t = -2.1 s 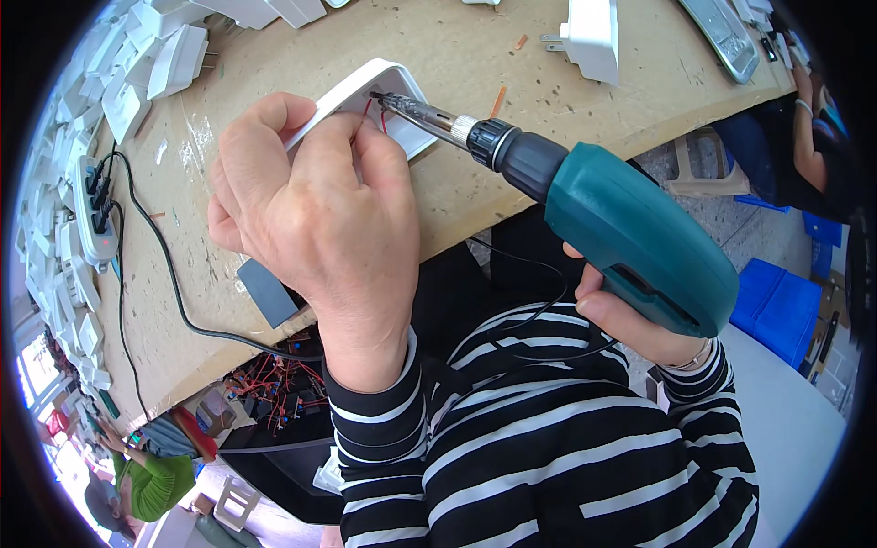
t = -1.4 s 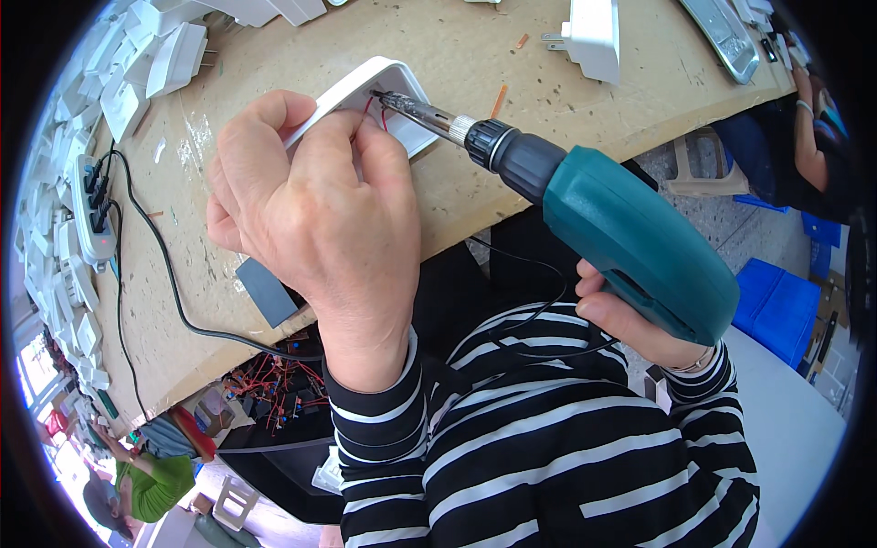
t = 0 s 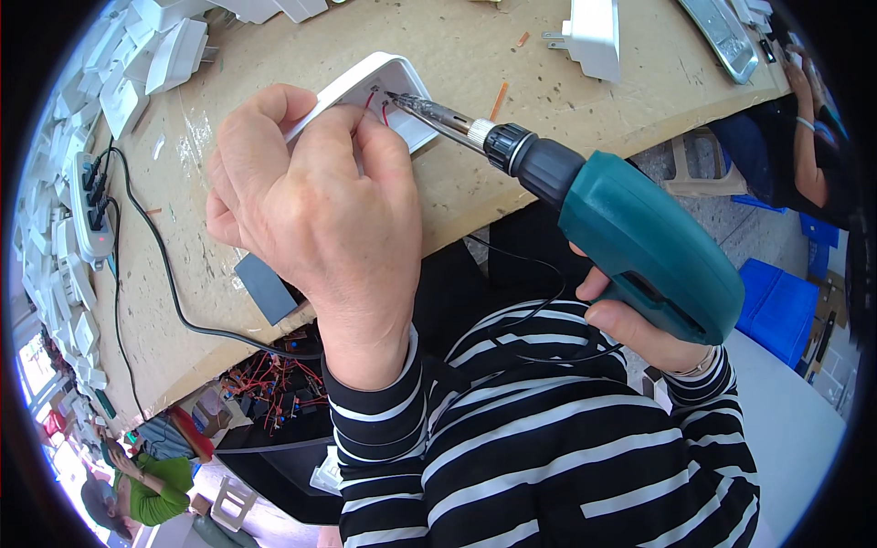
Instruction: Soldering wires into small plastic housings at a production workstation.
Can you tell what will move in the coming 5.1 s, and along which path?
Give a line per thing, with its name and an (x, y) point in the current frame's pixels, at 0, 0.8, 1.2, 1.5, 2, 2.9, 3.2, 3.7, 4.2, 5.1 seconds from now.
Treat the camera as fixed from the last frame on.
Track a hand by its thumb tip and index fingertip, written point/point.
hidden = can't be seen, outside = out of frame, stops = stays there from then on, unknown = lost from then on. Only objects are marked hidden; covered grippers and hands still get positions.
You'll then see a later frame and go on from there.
green soldering gun: (623, 229) (683, 248) (711, 235) (756, 248) (767, 186) (751, 187) (749, 176) (746, 169) (732, 157) (763, 172)
white plastic housing: (367, 100) (372, 103) (351, 120) (106, 281) (297, 475) hidden hidden (308, 469) (308, 469) hidden
black module with red wires: (267, 288) (268, 286) (247, 292) (249, 328) hidden hidden hidden hidden hidden hidden
bunch of black modules with red wires: hidden hidden hidden hidden hidden (272, 369) (267, 379) (223, 438) (166, 498) (114, 179)
left hand: (357, 122)/(346, 122) (355, 118)/(338, 117) (377, 178)/(293, 95) (187, 285)/(118, 243) (312, 481)/(274, 477) (286, 381)/(243, 348) (273, 389)/(246, 373) (223, 441)/(199, 442) (150, 520)/(124, 513) (187, 84)/(172, 59)
right hand: (578, 310)/(604, 207) (620, 338)/(627, 248) (651, 319)/(657, 218) (705, 322)/(731, 211) (737, 252)/(734, 147) (715, 257)/(716, 145) (713, 249)/(711, 139) (708, 240)/(703, 128) (701, 231)/(693, 121) (733, 230)/(729, 142)

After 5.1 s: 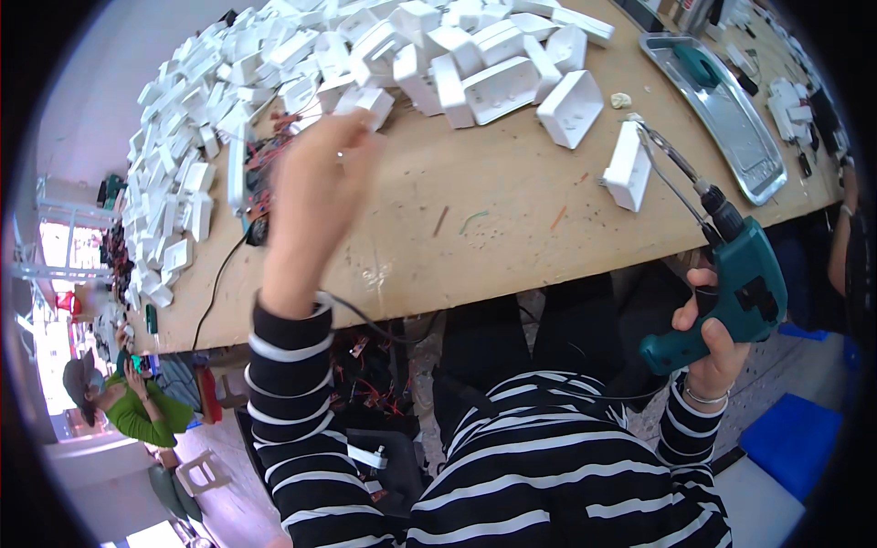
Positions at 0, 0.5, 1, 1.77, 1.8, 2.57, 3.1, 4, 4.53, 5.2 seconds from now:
green soldering gun: (744, 274) (745, 271) (749, 272) hidden hidden (726, 245) (580, 112) (625, 217) (622, 221) (573, 227)
white plastic housing: (628, 166) (619, 171) (498, 135) (495, 147) (495, 147) (495, 147) (483, 144) (508, 202) stops
black module with red wires: hidden hidden hidden hidden hidden (234, 204) (199, 194) (386, 258) (400, 260) (399, 260)
left hand: (372, 146)/(363, 121) (647, 139)/(630, 114) (470, 134)/(459, 108) (326, 189)/(330, 163) (285, 182)/(291, 160) (196, 175)/(195, 167) (138, 189)/(136, 178) (500, 262)/(505, 246) (505, 277)/(508, 269) (513, 302)/(514, 298)
right hand: (709, 321)/(723, 253) (713, 309)/(729, 251) (722, 304)/(736, 255) unknown

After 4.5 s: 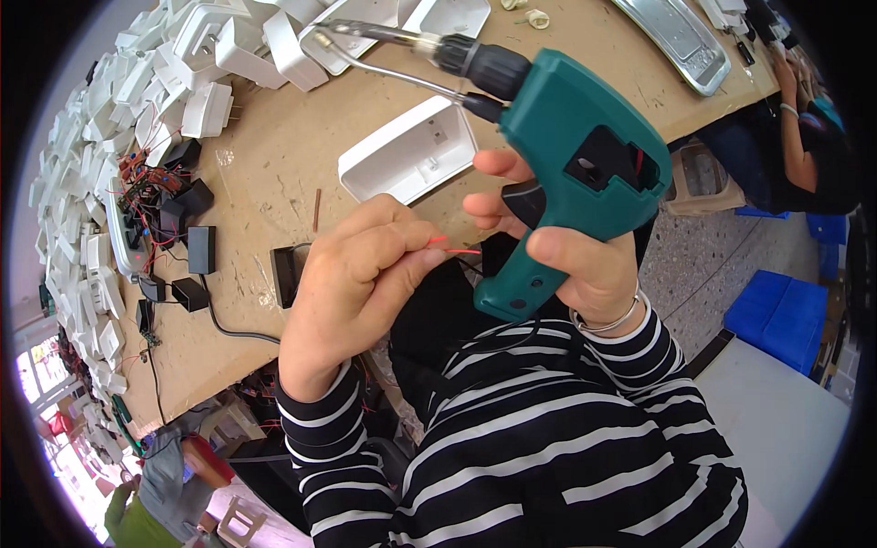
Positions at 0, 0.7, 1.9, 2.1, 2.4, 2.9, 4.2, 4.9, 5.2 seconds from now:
green soldering gun: (575, 141) (506, 162) (576, 179) (568, 185) (553, 185) (594, 173) (650, 284) (699, 275) (702, 266)
white plastic housing: (408, 153) (408, 153) (408, 153) (408, 153) (408, 153) (408, 153) (414, 141) (367, 143) (380, 135)
black module with red wires: (288, 274) (287, 275) (291, 280) (293, 278) (293, 279) (292, 280) (293, 269) (325, 264) (317, 265)
left hand: (429, 251)/(430, 239) (448, 282)/(448, 275) (441, 266)/(434, 260) (442, 262)/(437, 259) (442, 264)/(436, 259) (435, 258)/(425, 260) (404, 167)/(396, 156) (471, 232)/(463, 218) (393, 167)/(386, 161)
right hand: (536, 233)/(508, 126) (466, 270)/(464, 219) (500, 241)/(502, 178) (504, 238)/(500, 192) (496, 260)/(494, 192) (519, 234)/(524, 170) (605, 356)/(609, 278) (647, 341)/(644, 253) (653, 334)/(648, 239)

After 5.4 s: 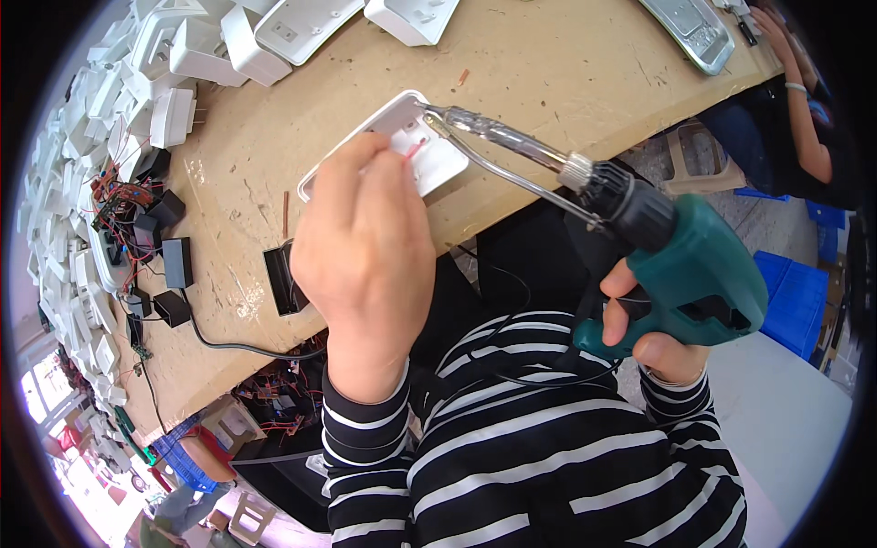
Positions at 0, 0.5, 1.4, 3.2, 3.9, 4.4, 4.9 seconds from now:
green soldering gun: (692, 267) (702, 297) (654, 305) (631, 285) (634, 294) (642, 295) (662, 313)
white plastic housing: (395, 148) (411, 159) (415, 159) hidden (415, 157) stops
left hand: (396, 169)/(389, 158) (397, 187)/(387, 175) (395, 179)/(386, 167) unknown
right hand: (642, 346)/(632, 237) (638, 366)/(637, 269) (601, 375)/(608, 293) (574, 351)/(603, 271) (574, 358)/(603, 275) (580, 359)/(610, 276) (593, 377)/(617, 294)

